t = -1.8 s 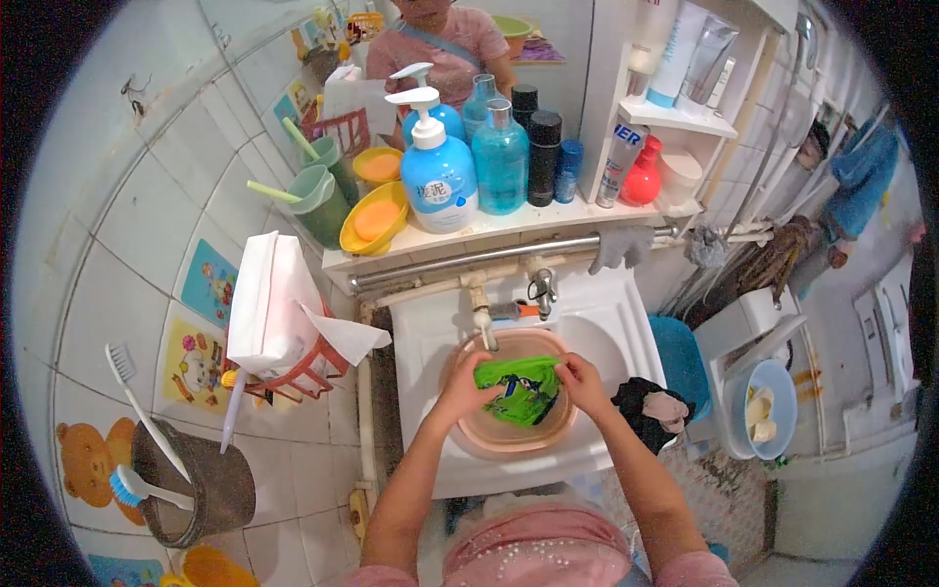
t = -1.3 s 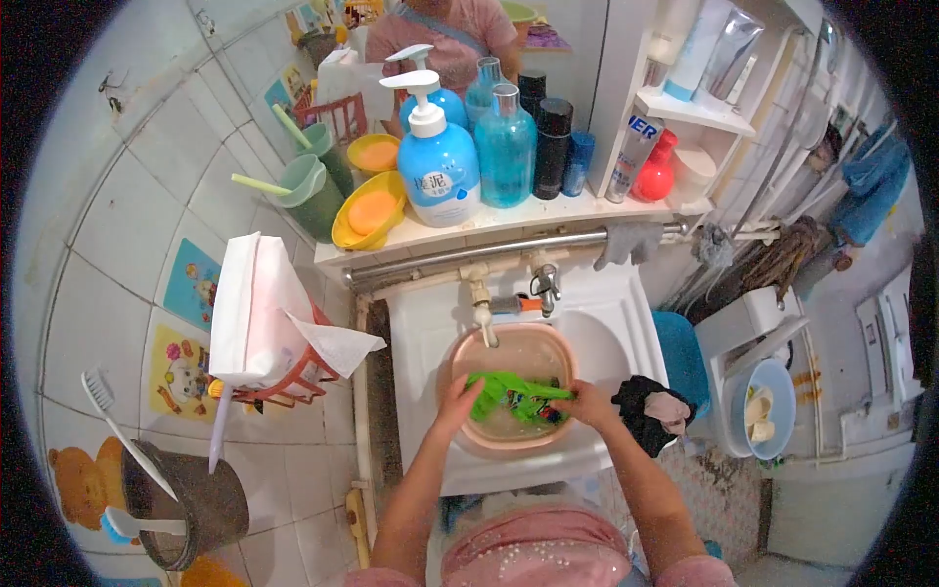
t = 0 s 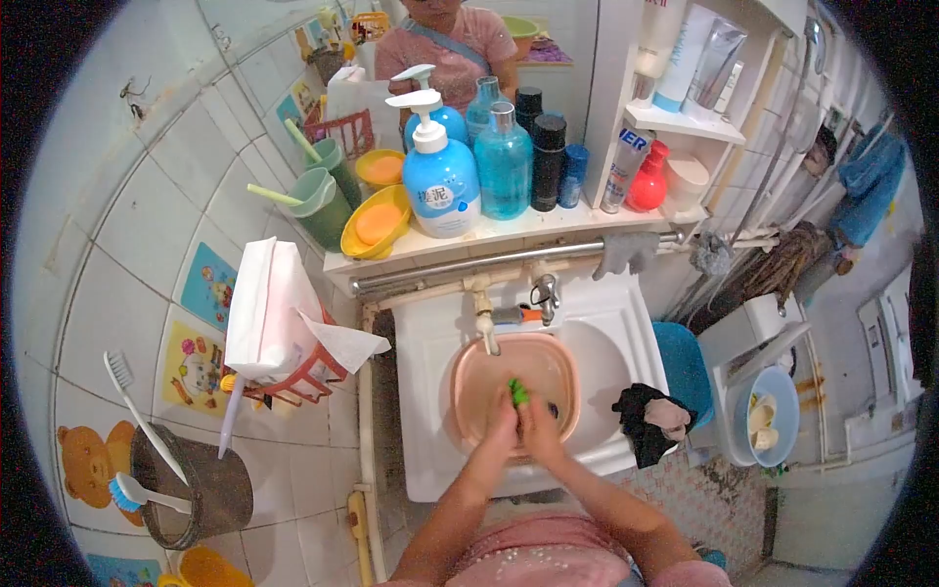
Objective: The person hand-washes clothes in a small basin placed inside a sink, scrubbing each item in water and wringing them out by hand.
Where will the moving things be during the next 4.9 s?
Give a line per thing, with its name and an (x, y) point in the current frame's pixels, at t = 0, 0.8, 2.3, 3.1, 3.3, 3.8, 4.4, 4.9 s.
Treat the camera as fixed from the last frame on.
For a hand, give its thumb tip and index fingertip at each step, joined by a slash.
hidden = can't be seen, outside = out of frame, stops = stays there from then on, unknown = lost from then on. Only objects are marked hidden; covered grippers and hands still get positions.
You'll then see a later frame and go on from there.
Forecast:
green patterned underwear: (521, 396) (529, 401) (523, 408) (517, 408) (526, 409) (539, 393) (525, 408) (536, 382)
left hand: (508, 389)/(521, 385) (533, 397)/(526, 382) (510, 415)/(513, 391) (511, 422)/(513, 400) (499, 408)/(507, 390) (509, 388)/(508, 366) (486, 402)/(487, 396) (532, 385)/(533, 366)
right hand: (524, 405)/(522, 390) (530, 402)/(528, 385) (562, 412)/(556, 399) (540, 426)/(544, 402) (546, 420)/(552, 396) (592, 379)/(579, 375) (577, 397)/(573, 391) (540, 390)/(533, 363)

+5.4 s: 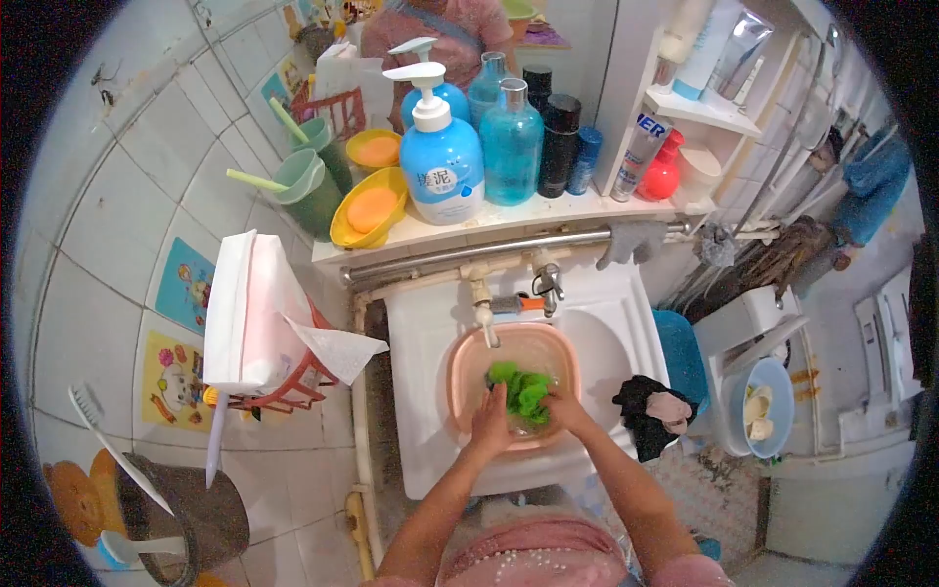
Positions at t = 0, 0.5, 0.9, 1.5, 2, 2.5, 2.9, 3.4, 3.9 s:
green patterned underwear: (521, 393) (553, 373) (547, 385) (539, 402) (525, 382) (537, 376) (550, 405) (541, 413) (534, 410)
left hand: (516, 429)/(503, 386) (524, 391)/(515, 374) (565, 400)/(557, 379) (524, 374)/(537, 381) (528, 382)/(495, 374) (538, 386)/(505, 347) (547, 384)/(558, 390) (565, 428)/(552, 413) (542, 401)/(532, 384)
right hand: (542, 403)/(535, 395) (593, 362)/(588, 351) (536, 399)/(552, 361) (536, 419)/(540, 397) (554, 403)/(548, 375) (539, 424)/(535, 419) (560, 375)/(538, 379) (528, 385)/(536, 378) (543, 375)/(538, 354)

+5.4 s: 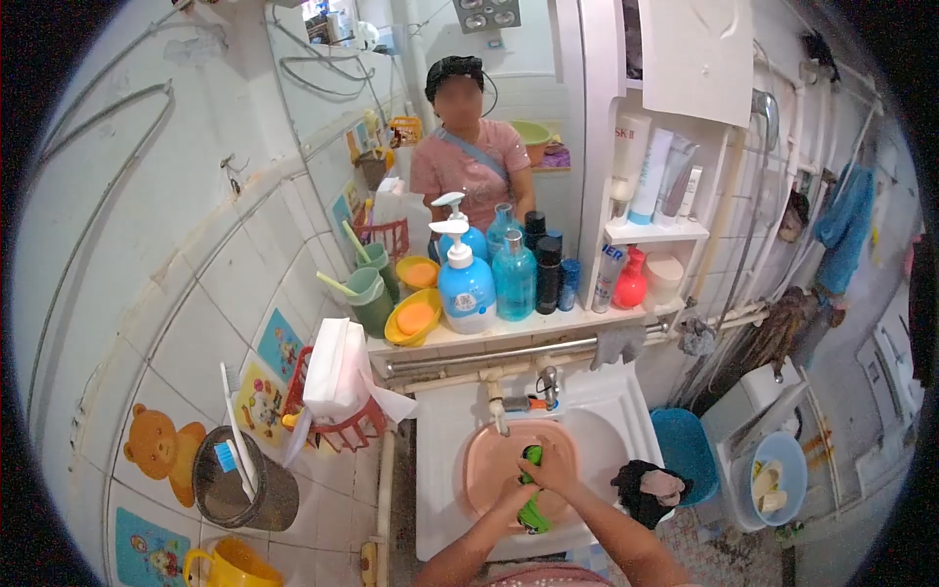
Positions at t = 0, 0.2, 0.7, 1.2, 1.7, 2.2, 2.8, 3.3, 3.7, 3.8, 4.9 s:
green patterned underwear: (531, 489) (514, 463) (520, 452) (542, 454) (519, 461) (569, 467) (666, 475) (651, 491) stops
left hand: (539, 482)/(539, 481) (517, 453)/(521, 454) (531, 456)/(524, 454) (543, 466)/(531, 456) (525, 469)/(512, 451) (556, 492)/(543, 473) (645, 481)/(641, 478) (619, 485)/(618, 486) (609, 479)/(601, 474) (601, 473)/(594, 469) (475, 493)/(470, 483)
right hand: (523, 463)/(542, 438) (534, 482)/(551, 443) (541, 491)/(546, 476) (527, 507)/(527, 502) (542, 471)/(555, 460) (578, 461)/(593, 448) (680, 481)/(698, 476) (677, 490)/(688, 487) (674, 489)/(710, 467) (669, 481)/(706, 453) (565, 498)/(571, 494)

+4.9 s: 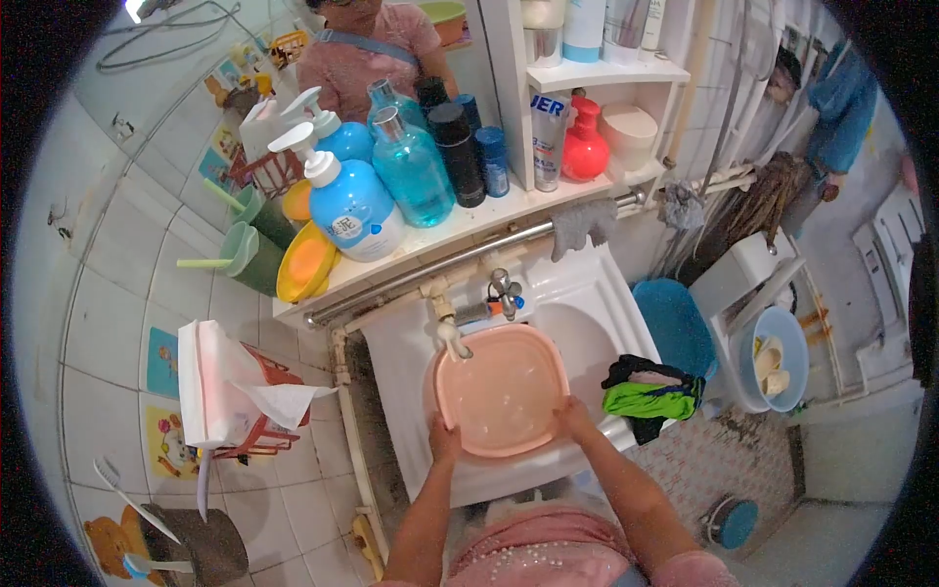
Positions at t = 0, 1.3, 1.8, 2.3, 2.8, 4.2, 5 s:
peach plastic basin: (499, 390) (468, 423) (461, 432) (484, 395) (502, 388) stops
left hand: (455, 425)/(446, 415) (440, 390)/(429, 383) (436, 390)/(424, 392) (434, 437)/(429, 431) (461, 430)/(459, 423) (448, 342)/(441, 322) (502, 370)/(485, 359)
right hand: (555, 412)/(560, 404) (523, 452)/(526, 453) (512, 459)/(521, 468) (549, 422)/(551, 403) (560, 408)/(572, 381) (464, 352)/(453, 326) (547, 360)/(560, 327)

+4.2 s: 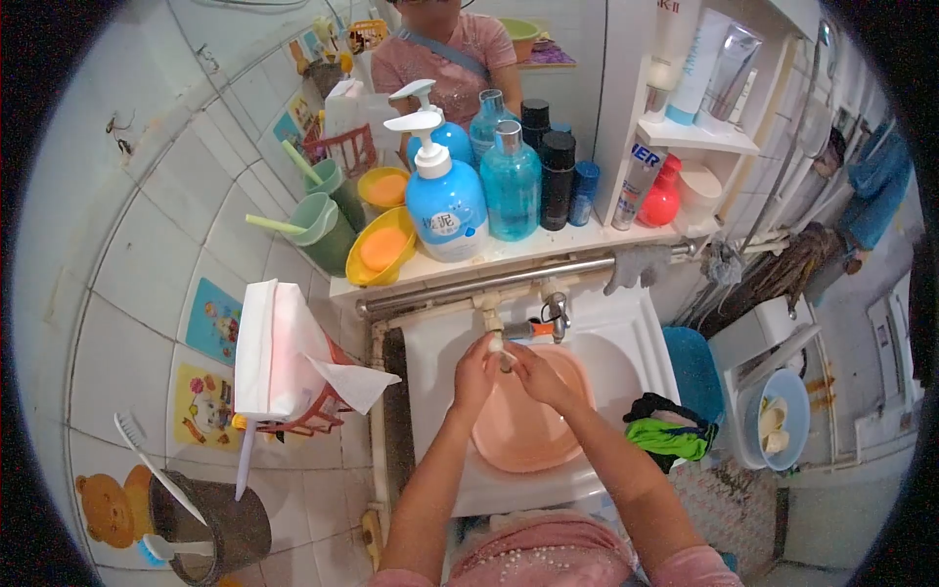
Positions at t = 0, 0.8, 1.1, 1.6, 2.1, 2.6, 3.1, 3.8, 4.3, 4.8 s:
green patterned underwear: (669, 437) (669, 437) (669, 437) (666, 440) (669, 437) (657, 423) (556, 424) (542, 443) (546, 448) (543, 452)
black garment: (662, 411) (662, 411) (662, 411) (669, 421) (676, 420) (662, 401) (555, 396) (525, 408) stops
left hand: (498, 353)/(494, 333) (541, 388)/(524, 376) (630, 436)/(624, 386) (653, 455)/(683, 405) (656, 446)/(674, 411) (637, 430)/(648, 401) (545, 433)/(538, 402) (518, 451)/(523, 422) (526, 436)/(522, 421) (528, 437)/(523, 431)
right hand: (512, 365)/(506, 339) (588, 385)/(603, 357) (652, 420)/(692, 386) (670, 466)/(704, 418) (682, 444)/(697, 422) (670, 431)/(681, 409) (576, 422)/(576, 397) (564, 445)/(559, 424) (562, 460)/(564, 431) (561, 467)/(564, 436)

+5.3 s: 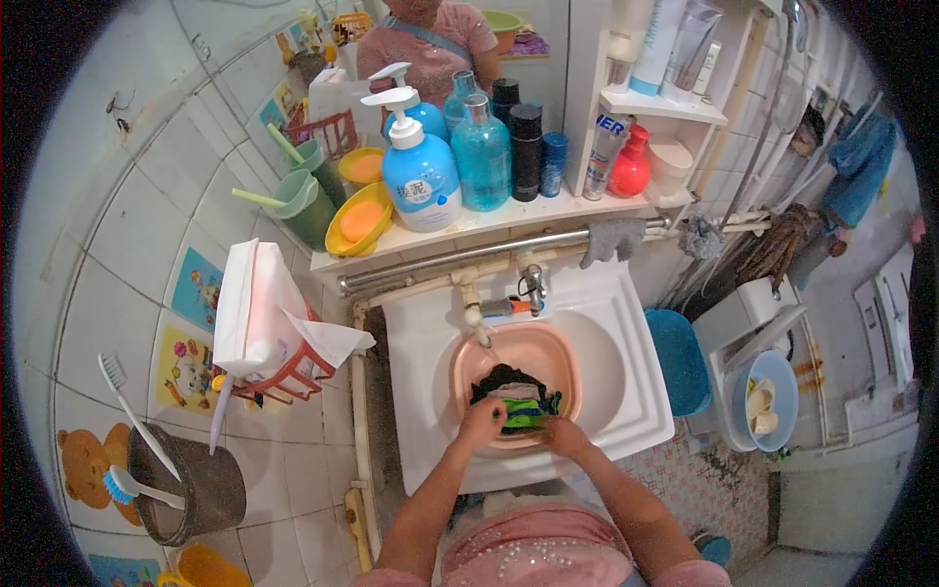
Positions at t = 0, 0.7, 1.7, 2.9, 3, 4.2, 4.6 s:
black garment: (503, 379) (508, 376) (511, 374) (508, 396) (507, 397) (508, 380) (502, 398)
left hand: (504, 410)/(502, 408) (497, 397)/(483, 379) (488, 365)/(493, 361) (505, 426)/(506, 409) (500, 428)/(502, 411) (478, 371)/(471, 360) (493, 391)/(494, 387)
right hand: (542, 442)/(538, 421) (544, 443)/(539, 433) (554, 365)/(551, 362) (542, 429)/(556, 392) (539, 428)/(548, 397) (565, 375)/(570, 372) (528, 416)/(527, 389)

